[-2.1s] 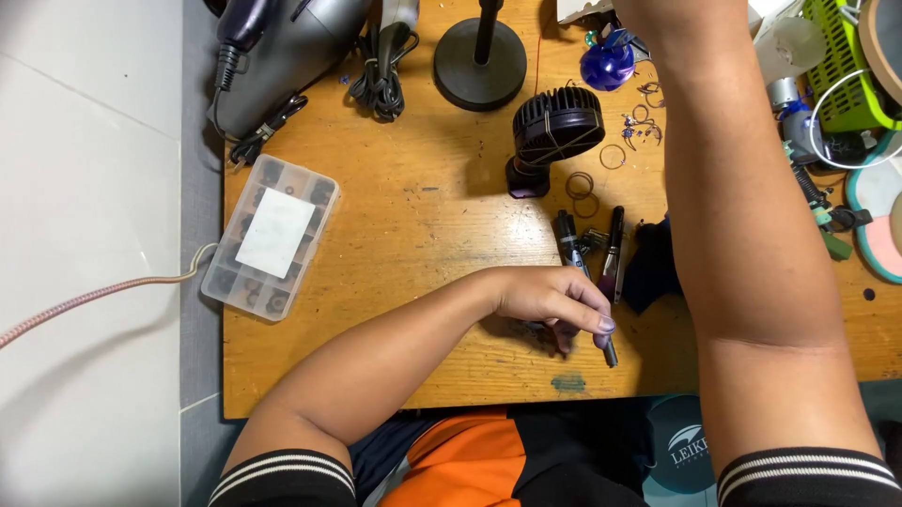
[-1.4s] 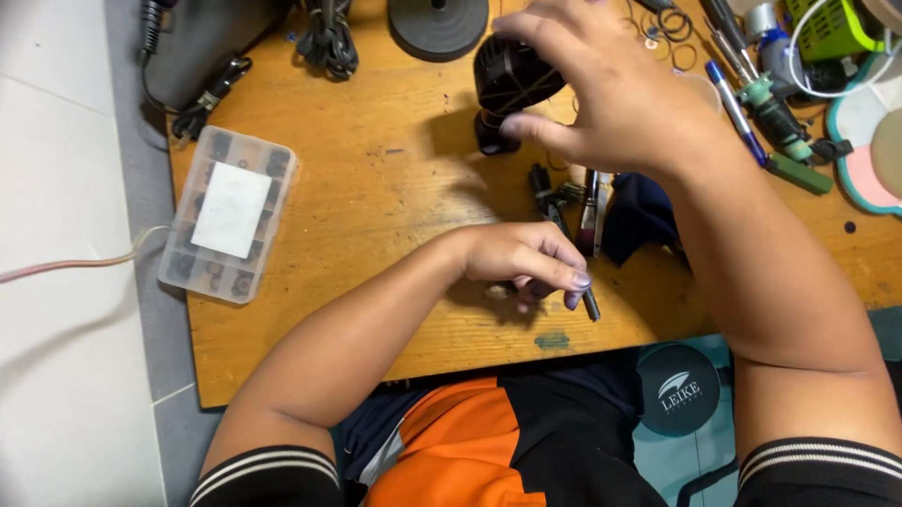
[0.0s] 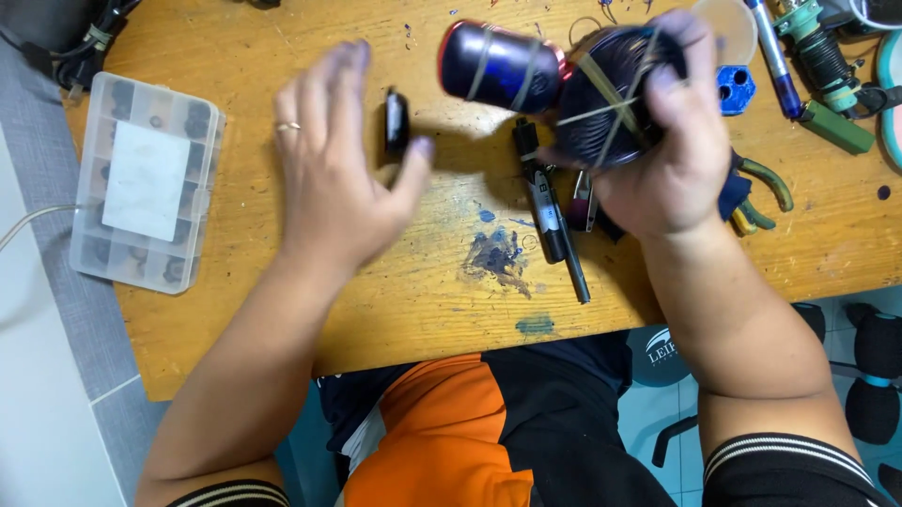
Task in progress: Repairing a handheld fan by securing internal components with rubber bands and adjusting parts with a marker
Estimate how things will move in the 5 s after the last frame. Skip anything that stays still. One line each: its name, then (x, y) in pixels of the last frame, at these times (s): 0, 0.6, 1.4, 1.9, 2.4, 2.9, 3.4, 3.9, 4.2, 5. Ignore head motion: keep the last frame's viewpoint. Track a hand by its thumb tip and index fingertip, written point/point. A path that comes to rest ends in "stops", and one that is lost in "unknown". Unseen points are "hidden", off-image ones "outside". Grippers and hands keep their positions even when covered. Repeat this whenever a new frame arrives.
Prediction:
black and red handheld fan: (567, 85) (462, 207) (464, 236) (452, 257) (442, 278) (429, 292) (436, 278) (435, 249) (438, 282) (461, 222)
black fan base: (396, 124) (423, 156) stops
thin tan rubber band: (482, 62) (449, 161) (469, 187) (461, 193) (457, 233) (462, 255) (458, 236) (467, 198) (536, 189) (545, 83)
thin tan rubber band: (530, 75) (446, 197) (456, 227) (461, 243) (444, 264) (438, 284) (439, 271) (448, 226) (452, 217) (464, 191)
thin tan rubber band: (603, 87) (453, 266) (453, 278) (438, 294) (420, 312) (407, 328) (413, 316) (413, 286) (410, 317) (460, 259)
left hand: (422, 141)/(360, 48) (462, 202)/(480, 178) (465, 211)/(479, 207) (464, 196)/(495, 214) (459, 184)/(481, 254) (465, 200)/(475, 279) (444, 189)/(482, 272) (451, 215)/(473, 220) (474, 268)/(484, 274) (449, 204)/(481, 170)
right hand: (657, 85)/(660, 36) (508, 187)/(510, 94) (492, 186)/(485, 144) (483, 187)/(468, 165) (472, 205)/(458, 190) (485, 218)/(469, 211) (482, 204)/(469, 186) (514, 219)/(505, 231) (554, 169)/(542, 177) (565, 77)/(565, 72)

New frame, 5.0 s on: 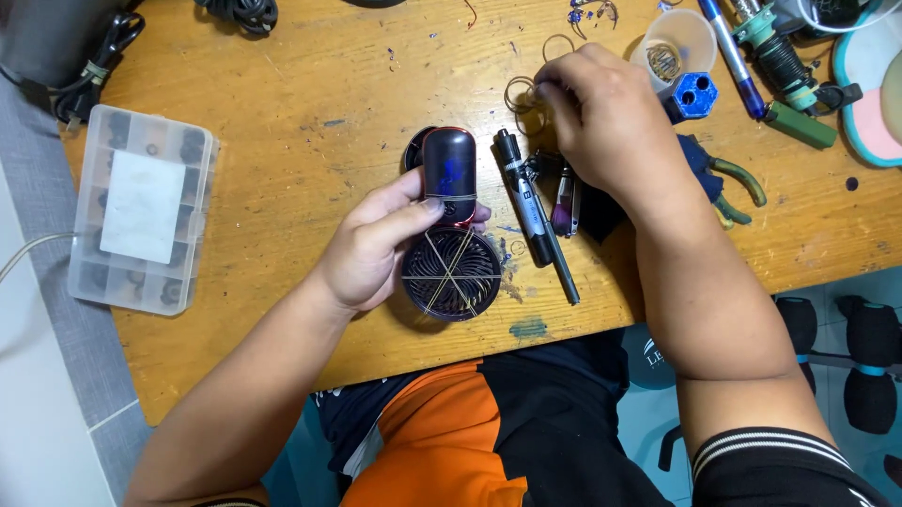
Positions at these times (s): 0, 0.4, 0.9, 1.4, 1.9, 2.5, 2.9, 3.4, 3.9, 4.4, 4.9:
black and red handheld fan: (451, 228) (450, 218) (444, 219) (440, 245) (445, 241) (434, 288) (438, 274) (426, 295) (428, 293) (434, 295) (411, 285)
thin tan rubber band: (524, 93) (523, 93) (522, 74) stops
thin tan rubber band: (452, 197) (452, 189) (450, 197) (448, 222) (457, 218) (447, 264) (452, 250) (442, 264) (440, 265) (449, 263) (422, 251)
thin tan rubber band: (451, 263) (453, 259) (448, 260) (439, 282) (438, 276) (411, 309) (418, 295) (404, 309) (406, 307) (412, 308) hidden
left hand: (438, 210)/(468, 177) (442, 204)/(467, 168) (429, 181)/(461, 168) (433, 179)/(470, 187) (446, 206)/(470, 205) (455, 215)/(477, 269) (453, 225)/(477, 229) (459, 198)/(468, 262) (457, 175)/(473, 242) (472, 213)/(482, 244) (434, 185)/(471, 205)
right hand: (543, 86)/(543, 82) (537, 103)/(540, 93) (524, 112)/(521, 64) (466, 220)/(453, 134) (471, 191)/(460, 137) (464, 285)/(426, 205) (474, 217)/(435, 177) (465, 222)/(427, 194) (458, 203)/(447, 217) (474, 174)/(444, 203) (457, 182)/(434, 193)

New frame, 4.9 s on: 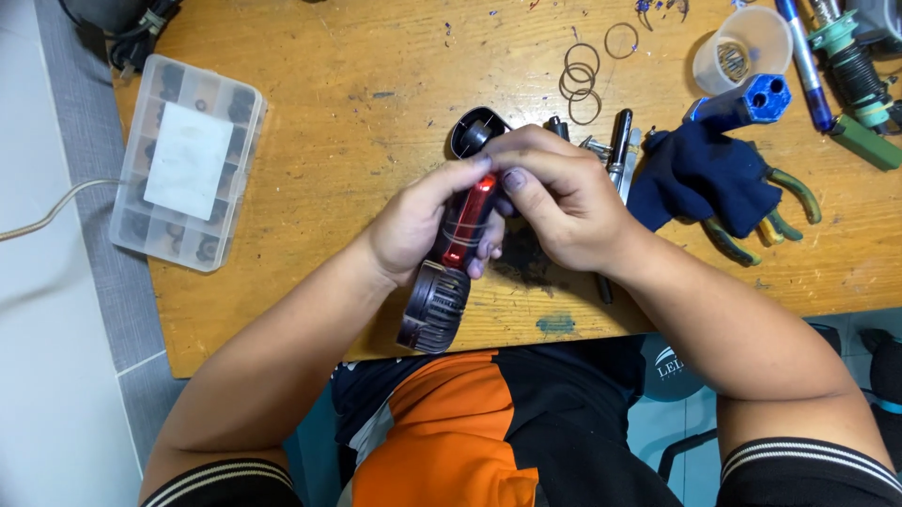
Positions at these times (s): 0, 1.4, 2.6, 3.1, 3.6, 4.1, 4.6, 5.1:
black and red handheld fan: (450, 265) (476, 272) (500, 270) (470, 257) (485, 245) (496, 237) (488, 252) (491, 237)
thin tan rubber band: (464, 232) (485, 246) (513, 244) (482, 224) (487, 212) (512, 202) hidden hidden
thin tan rubber band: hidden (460, 296) (473, 291) (475, 283) (477, 275) (480, 266) (469, 270) (476, 264)
left hand: (483, 166)/(516, 191) (515, 194)/(530, 163) (529, 163)/(548, 200) (486, 135)/(526, 169) (482, 145)/(526, 155) (505, 189)/(526, 131) (522, 169)/(545, 174) (500, 182)/(526, 136)
right hand: (511, 164)/(484, 173) (499, 240)/(469, 168) (546, 128)/(522, 170) (523, 182)/(508, 148) (514, 204)/(505, 133) (525, 166)/(512, 131) (518, 208)/(515, 155) (523, 179)/(510, 131)

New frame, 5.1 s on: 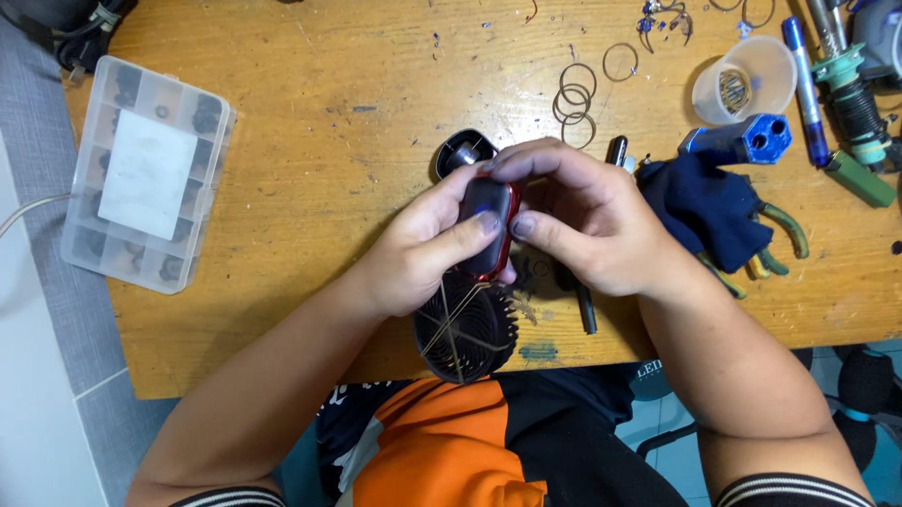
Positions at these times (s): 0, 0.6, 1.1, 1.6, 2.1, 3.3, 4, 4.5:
black and red handheld fan: (475, 282) (469, 298) (466, 298) (460, 311) (440, 306) (464, 309) (460, 335) (471, 191)
thin tan rubber band: hidden (492, 240) (499, 248) (505, 256) (492, 246) (502, 222) (518, 202) hidden
thin tan rubber band: (458, 310) (448, 322) (440, 319) (426, 326) hidden hidden hidden (501, 224)
left hand: (486, 225)/(515, 173) (505, 262)/(512, 153) (512, 236)/(511, 201) (511, 210)/(520, 260) (489, 199)/(510, 262) (490, 196)/(528, 234) (518, 258)/(521, 300) (430, 164)/(428, 121)
right hand: (510, 223)/(498, 171) (524, 260)/(496, 180) (539, 222)/(488, 189) (525, 198)/(475, 221) (498, 286)/(480, 221) (527, 199)/(483, 215) (540, 175)/(530, 174) (631, 103)/(606, 63)

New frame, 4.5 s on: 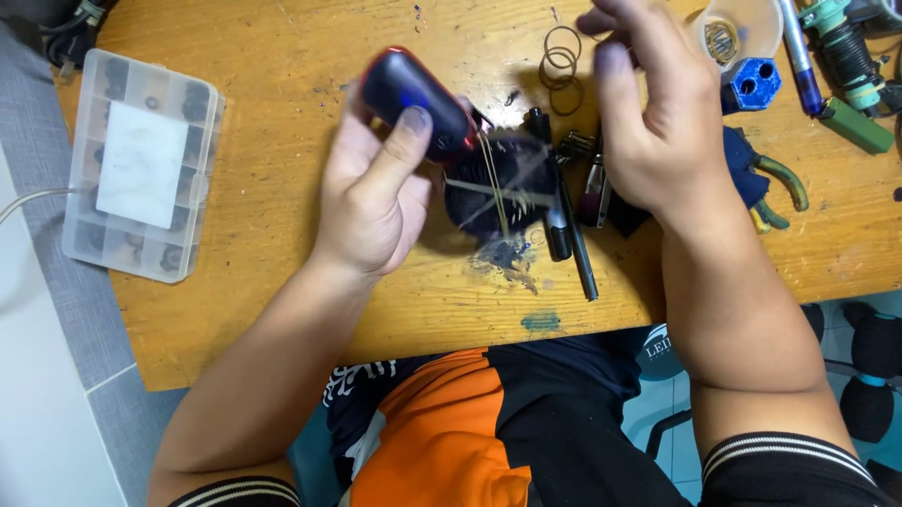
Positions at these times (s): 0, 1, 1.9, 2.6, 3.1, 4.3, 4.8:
black and red handheld fan: (462, 148) (367, 90) (279, 90) (332, 100) (348, 105) (393, 97) (392, 101)
black marker with gray label: (552, 204) (552, 204) (552, 204) (557, 155) (548, 148) (529, 121) (527, 121)
slim dark screwdriver: (579, 251) (579, 251) (572, 204) hidden hidden hidden hidden
thin tan rubber band: (495, 180) (411, 77) hidden hidden hidden (433, 79) (437, 92)
left hand: (418, 121)/(414, 80) (380, 115)/(380, 72) (281, 93)/(290, 49) (345, 97)/(364, 75) (359, 102)/(367, 76) (417, 116)/(400, 54) (412, 123)/(395, 58)
right hand: (617, 45)/(590, 7) (547, 131)/(562, 62) (545, 271)/(564, 246) (545, 251)/(559, 208) (521, 225)/(538, 228) (501, 210)/(509, 203) (510, 194)/(505, 186)

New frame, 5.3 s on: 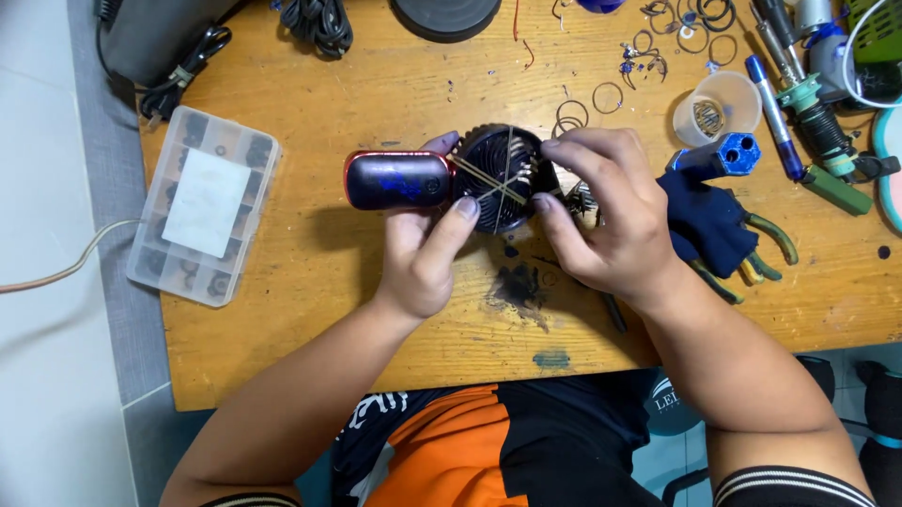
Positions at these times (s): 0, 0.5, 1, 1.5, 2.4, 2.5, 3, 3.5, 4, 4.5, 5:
black and red handheld fan: (451, 179) (460, 182) (477, 194) (488, 198) (494, 206) (496, 206) (504, 210) (479, 191) (482, 201) (466, 177) (515, 236)
black marker with gray label: (553, 189) (565, 205) (579, 224) stops
thin tan rubber band: (485, 176) (491, 189) (501, 184) (512, 191) (519, 199) (520, 201) (527, 207) (517, 196) (541, 183) (560, 210) (594, 136)
left hand: (471, 202)/(458, 140) (473, 209)/(460, 152) (499, 224)/(463, 152) (516, 234)/(469, 163) (525, 236)/(481, 168) (526, 238)/(482, 169) (527, 236)/(496, 173) (509, 220)/(477, 153) (509, 239)/(499, 174) (447, 197)/(494, 165) (510, 255)/(539, 196)
right hand: (542, 192)/(552, 146) (544, 188)/(539, 173) (532, 202)/(534, 189) (538, 197)/(544, 193) (540, 209)/(548, 200) (541, 208)/(547, 201) (541, 212)/(552, 206) (552, 214)/(562, 211) (592, 189)/(614, 158) (577, 199)/(583, 184) (605, 134)/(594, 130)

